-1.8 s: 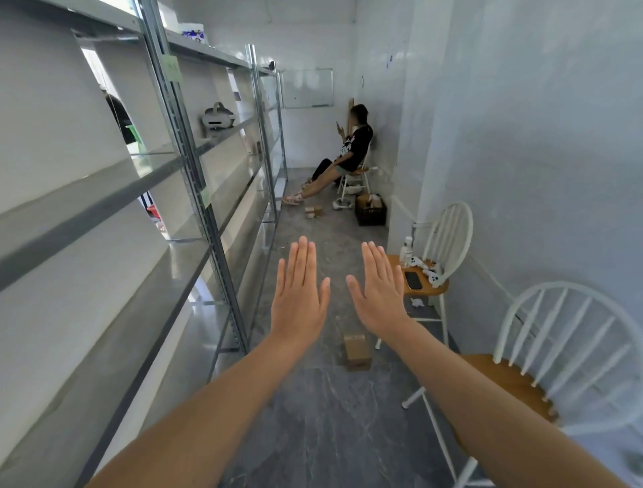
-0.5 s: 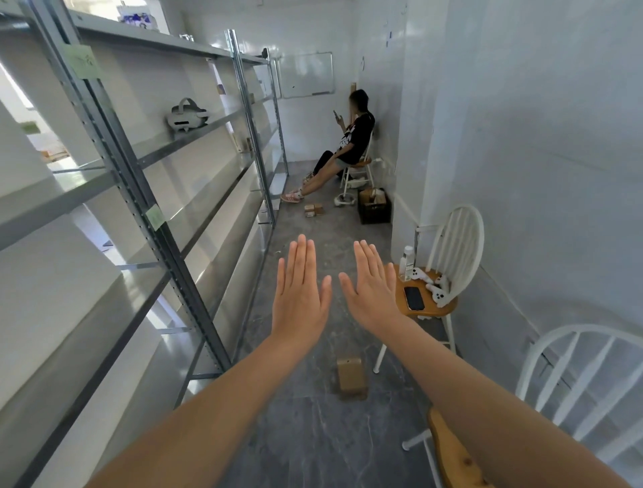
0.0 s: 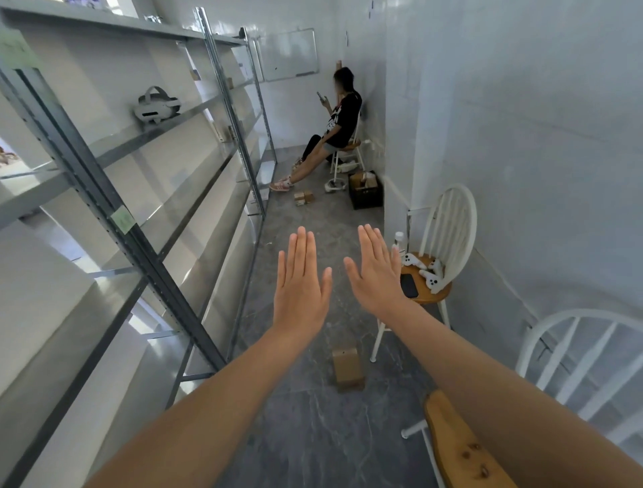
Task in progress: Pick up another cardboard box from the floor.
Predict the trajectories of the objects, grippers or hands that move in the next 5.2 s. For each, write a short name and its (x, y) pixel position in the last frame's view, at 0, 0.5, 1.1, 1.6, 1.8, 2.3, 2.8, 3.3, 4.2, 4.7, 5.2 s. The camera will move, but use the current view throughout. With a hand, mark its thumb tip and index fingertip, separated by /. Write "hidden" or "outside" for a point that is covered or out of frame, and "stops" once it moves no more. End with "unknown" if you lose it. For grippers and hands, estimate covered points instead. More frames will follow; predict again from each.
brown cardboard box with shipping label and green note: (348, 368) (348, 368) (348, 368) (348, 368) (348, 368) (348, 368) (348, 368) (348, 368) (348, 368) (339, 360) (308, 317)
left hand: (325, 267)/(304, 233) (314, 235)/(297, 205) (279, 211)/(266, 187) (275, 211)/(263, 188) (280, 208)/(269, 186) (311, 201)/(301, 183) (328, 221)/(318, 209) (327, 262)/(317, 256) (329, 358)/(330, 364) (330, 357)/(330, 365) (296, 315)/(292, 318)
right hand: (350, 255)/(364, 226) (336, 229)/(350, 204) (295, 208)/(310, 189) (288, 210)/(301, 192) (290, 209)/(303, 192) (320, 200)/(330, 186) (334, 218)/(342, 209) (341, 258)/(347, 250) (355, 350)/(360, 351) (346, 342)/(348, 346) (320, 301)/(320, 304)

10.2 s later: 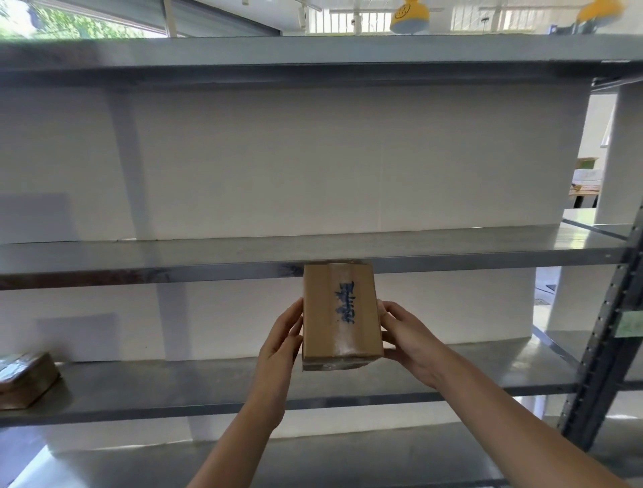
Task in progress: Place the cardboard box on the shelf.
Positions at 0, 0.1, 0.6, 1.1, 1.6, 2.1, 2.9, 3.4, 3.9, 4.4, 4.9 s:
brown cardboard box with shipping label and green note: (342, 315) (342, 316) (343, 327) (339, 312) (334, 311) (328, 301) (328, 290) (324, 291) (332, 289) (331, 272) (313, 275)
left hand: (294, 322)/(305, 300) (295, 321)/(310, 305) (304, 316)/(310, 313) (285, 314)/(309, 307) (314, 332)/(305, 329) (306, 340)/(302, 337) (314, 352)/(284, 310) (303, 345)/(285, 302) (277, 308)/(269, 302) (315, 319)/(270, 271) (277, 309)/(264, 282)
right hand: (374, 300)/(363, 307) (374, 301)/(361, 308) (376, 304)/(365, 299) (368, 315)/(364, 284) (360, 318)/(372, 277) (356, 317)/(368, 302) (385, 296)/(370, 286) (365, 310)/(393, 257) (368, 308)/(393, 259) (377, 283)/(381, 265) (386, 264)/(374, 255)

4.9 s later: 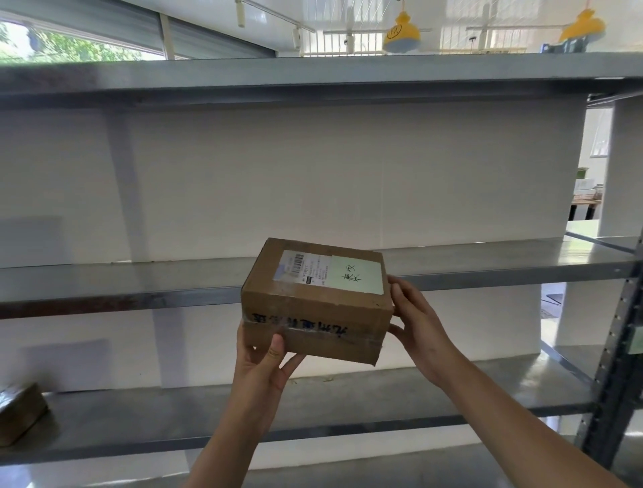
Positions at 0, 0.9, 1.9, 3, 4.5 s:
brown cardboard box with shipping label and green note: (318, 300) (282, 311) (102, 407) hidden hidden
left hand: (280, 338)/(266, 308) (217, 317)/(214, 305) outside/(18, 431) unknown
right hand: (395, 287)/(381, 277) (344, 295)/(327, 296) (191, 353)/(147, 347) unknown

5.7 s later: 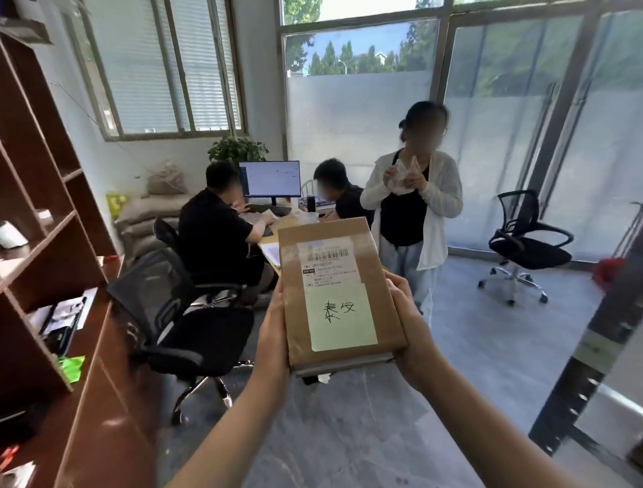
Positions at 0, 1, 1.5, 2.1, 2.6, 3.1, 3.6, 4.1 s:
brown cardboard box with shipping label and green note: (339, 295) (474, 256) (597, 270) outside outside outside outside outside
left hand: (284, 291)/(295, 280) (430, 245)/(436, 240) (532, 255)/(546, 243) (599, 218)/(618, 220) (616, 233)/(639, 232) outside outside outside
right hand: (381, 281)/(371, 271) (521, 251)/(509, 243) outside outside outside outside outside outside

